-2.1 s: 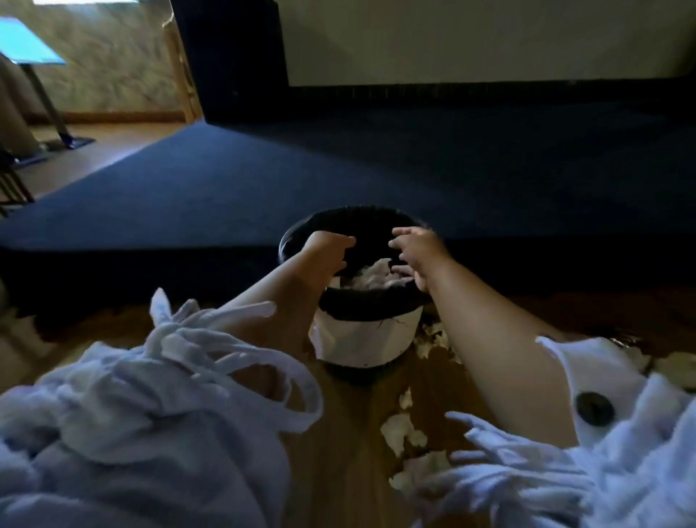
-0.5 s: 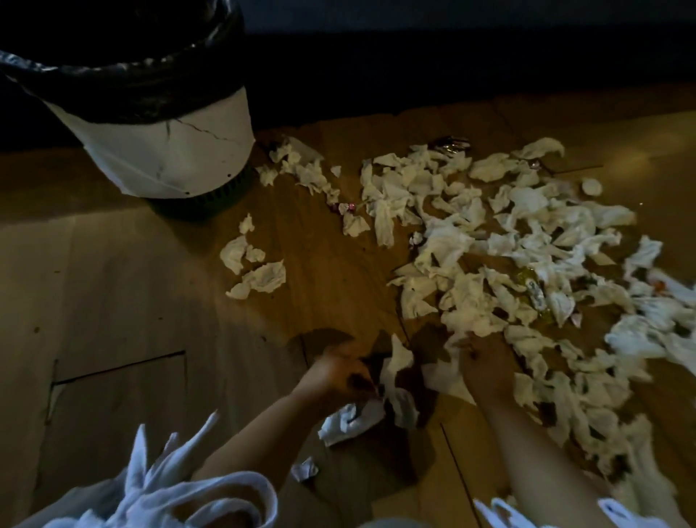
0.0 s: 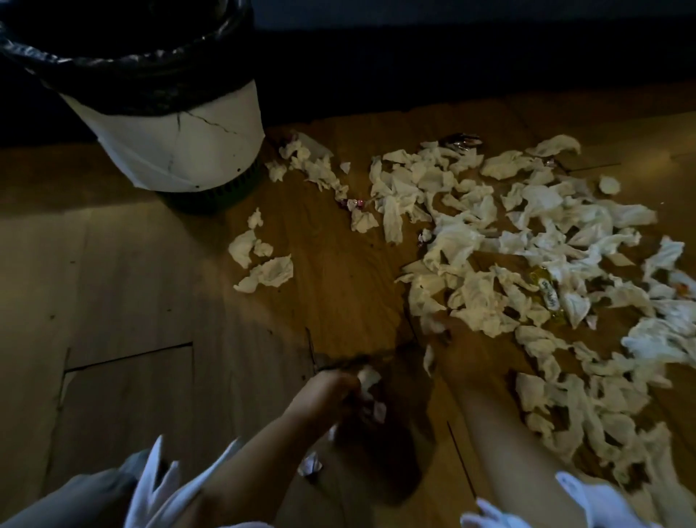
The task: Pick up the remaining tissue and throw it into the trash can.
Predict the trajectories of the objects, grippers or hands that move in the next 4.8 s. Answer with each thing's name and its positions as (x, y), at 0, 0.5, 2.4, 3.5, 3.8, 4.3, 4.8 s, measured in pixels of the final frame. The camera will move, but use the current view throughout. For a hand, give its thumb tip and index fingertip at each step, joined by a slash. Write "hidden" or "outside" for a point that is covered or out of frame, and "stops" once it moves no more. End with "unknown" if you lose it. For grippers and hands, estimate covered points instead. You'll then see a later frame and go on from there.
crumpled tissue with wrapper: (370, 392) (264, 281) hidden hidden hidden hidden hidden
crumpled white tissue: (432, 340) (397, 282) (205, 41) stops
small tissue scraps: (259, 261) (259, 261) (254, 251) (319, 327) (309, 447) (296, 352) outside
wad of white tissue: hidden hidden (412, 278) (397, 270) (379, 281) (346, 259) outside
left hand: (355, 397)/(357, 398) (260, 274)/(245, 264) (226, 216)/(223, 202) (311, 322)/(319, 331) (312, 460)/(325, 418) (297, 349)/(301, 344) outside
right hand: (428, 324)/(425, 331) (392, 305)/(397, 288) (270, 230)/(274, 229) (393, 300)/(388, 289) (368, 305)/(365, 292) (349, 268)/(354, 255) outside

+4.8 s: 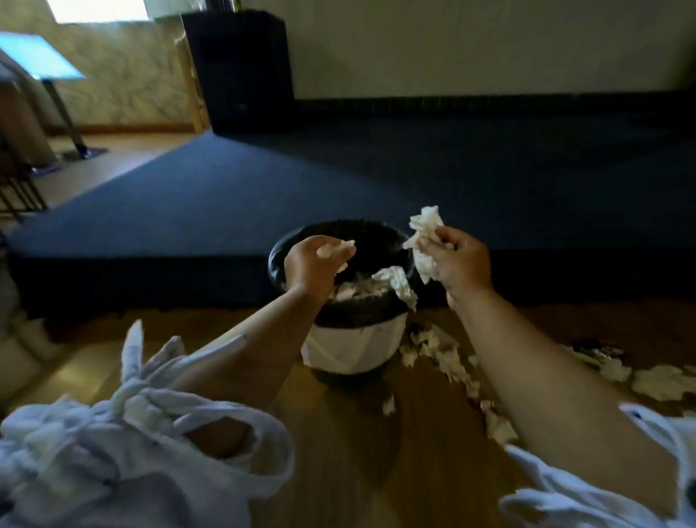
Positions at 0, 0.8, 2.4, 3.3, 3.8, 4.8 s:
bunch of tissue scraps: (437, 348) (437, 348) (437, 348) (456, 360) (484, 340) (350, 252)
tissue scraps with candy wrapper: (496, 422) hidden (460, 360) (495, 383) (506, 386) (375, 230)
left hand: (355, 243)/(345, 247) (338, 269)/(338, 280) (424, 358)/(418, 352) (460, 370)/(454, 371) (489, 346)/(484, 345) (349, 229)/(353, 234)
right hand: (418, 240)/(428, 230) (391, 283)/(386, 275) (457, 367)/(452, 363) (484, 396)/(488, 384) (520, 388)/(516, 387) (369, 229)/(369, 227)

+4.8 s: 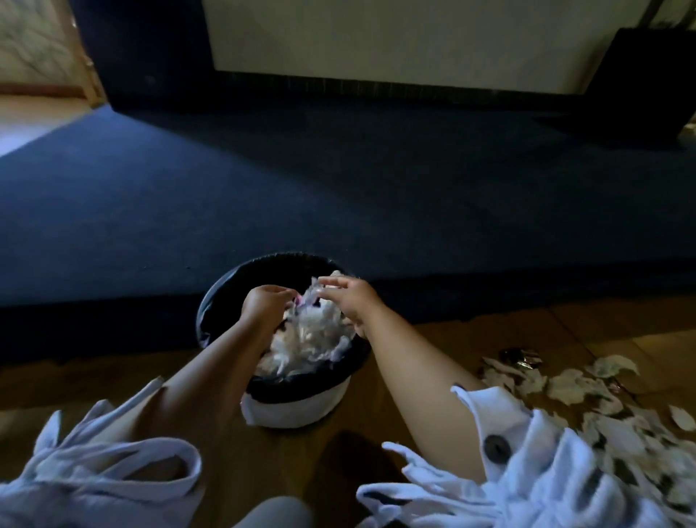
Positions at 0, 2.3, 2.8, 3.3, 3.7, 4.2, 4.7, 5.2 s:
small tissue piece: hidden (442, 454) (443, 439) (440, 445) (447, 446) (377, 340) (293, 344) hidden
twisted white tissue: hidden (500, 453) (521, 488) (496, 470) (498, 461) (414, 310) (317, 325) hidden
left hand: (293, 290)/(299, 296) (437, 448)/(436, 439) (441, 436)/(435, 418) (438, 446)/(432, 442) (449, 447)/(440, 440) (386, 338)/(381, 331) (292, 296)/(278, 286) (492, 382)/(492, 374)
right hand: (317, 292)/(316, 283) (496, 460)/(503, 460) (536, 504)/(527, 496) (507, 495)/(502, 481) (501, 476)/(499, 470) (406, 318)/(412, 307) (331, 281)/(325, 281) (505, 374)/(490, 370)

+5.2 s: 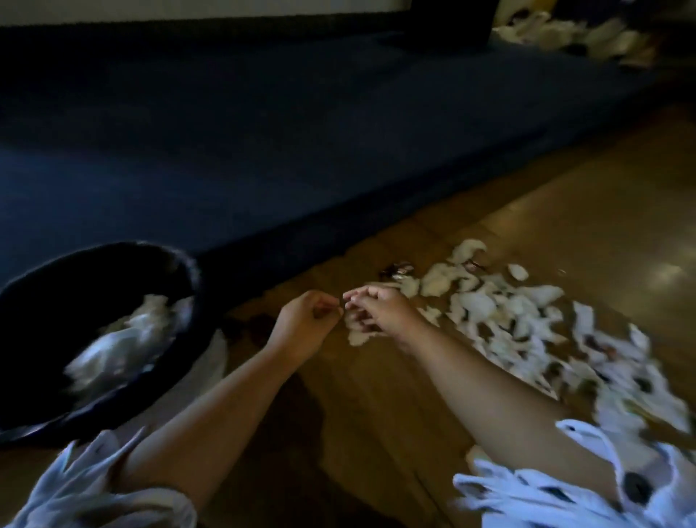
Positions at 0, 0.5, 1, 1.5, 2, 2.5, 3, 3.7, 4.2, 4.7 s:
small crumpled tissue bunch: hidden (506, 458) (493, 464) (506, 462) (542, 470) (537, 479) (483, 409) (316, 317) (116, 349) hidden
large crumpled tissue bunch: hidden (591, 522) (588, 527) outside outside outside (561, 461) (357, 324) (149, 323) (149, 323)
left hand: (340, 309)/(342, 301) (505, 447)/(495, 432) (491, 479)/(492, 468) (512, 459)/(512, 451) (550, 484)/(550, 479) (536, 478)/(537, 473) (494, 409)/(491, 389) (317, 325)/(313, 313) (92, 324)/(45, 315) (337, 479)/(337, 466)
right hand: (354, 297)/(342, 298) (606, 477)/(597, 478) outside/(551, 510) outside outside (606, 512)/(607, 512) (573, 437)/(574, 435) (354, 315)/(356, 311) (127, 287)/(124, 277) (350, 401)/(335, 399)

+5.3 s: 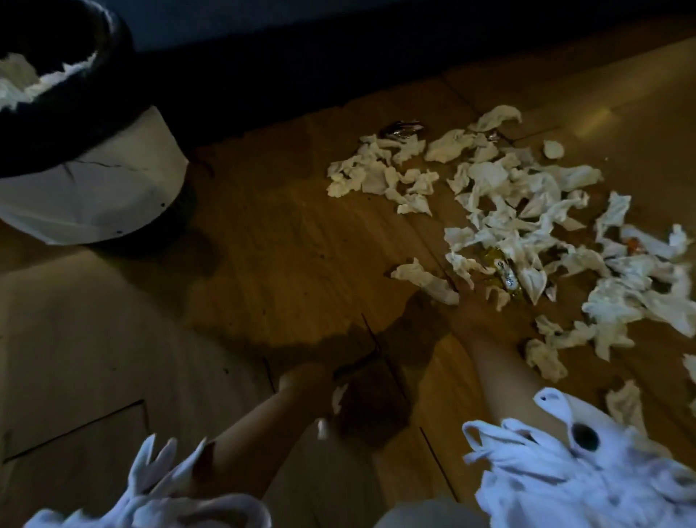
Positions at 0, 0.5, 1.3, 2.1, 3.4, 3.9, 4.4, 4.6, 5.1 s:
tissue scraps with gold wrapper: (336, 405) (417, 333) (477, 302) (509, 263) outside outside outside hidden hidden
long white tissue bunch: (426, 282) (481, 339) (499, 340) (591, 310) hidden (272, 186) outside outside outside
left hand: (337, 399)/(328, 373) (414, 344)/(406, 334) (465, 307)/(448, 298) (517, 285)/(491, 239) (163, 49)/(145, 42) outside outside outside outside
right hand: (435, 301)/(451, 275) (503, 350)/(506, 339) (515, 346)/(518, 330) (595, 305)/(599, 307) unknown

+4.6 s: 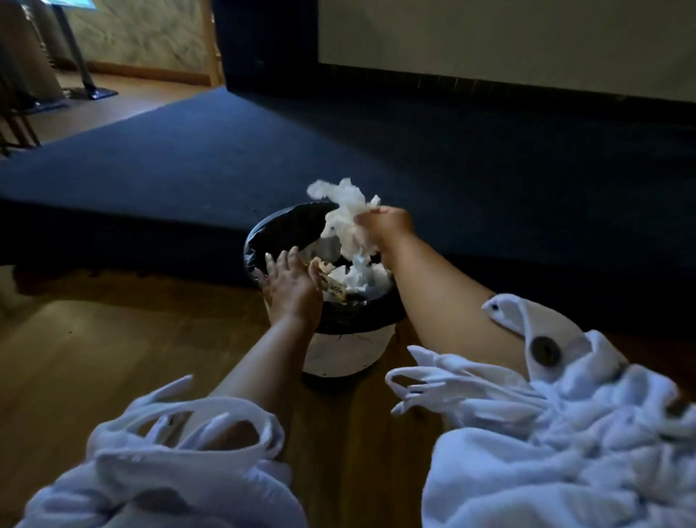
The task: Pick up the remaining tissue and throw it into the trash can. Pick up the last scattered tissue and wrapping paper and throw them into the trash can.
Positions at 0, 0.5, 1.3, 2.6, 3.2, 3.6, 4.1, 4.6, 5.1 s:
long white tissue bunch: (348, 218) (373, 279) hidden hidden hidden hidden hidden hidden hidden
small torn tissue pieces: hidden hidden hidden (531, 511) (454, 475) (498, 507) (536, 488) (523, 397) (353, 225)
crumpled white tissue wad: hidden hidden hidden outside outside outside outside outside (538, 371)
left hand: (312, 259)/(293, 245) (373, 271)/(360, 248) outside (540, 524)/(525, 494) (456, 479)/(448, 463) outside/(502, 501) (542, 505)/(524, 489) (555, 399)/(502, 396) (371, 228)/(349, 233)
right hand: (351, 217)/(354, 215) (430, 278)/(423, 266) outside outside outside outside outside outside (536, 378)/(547, 369)

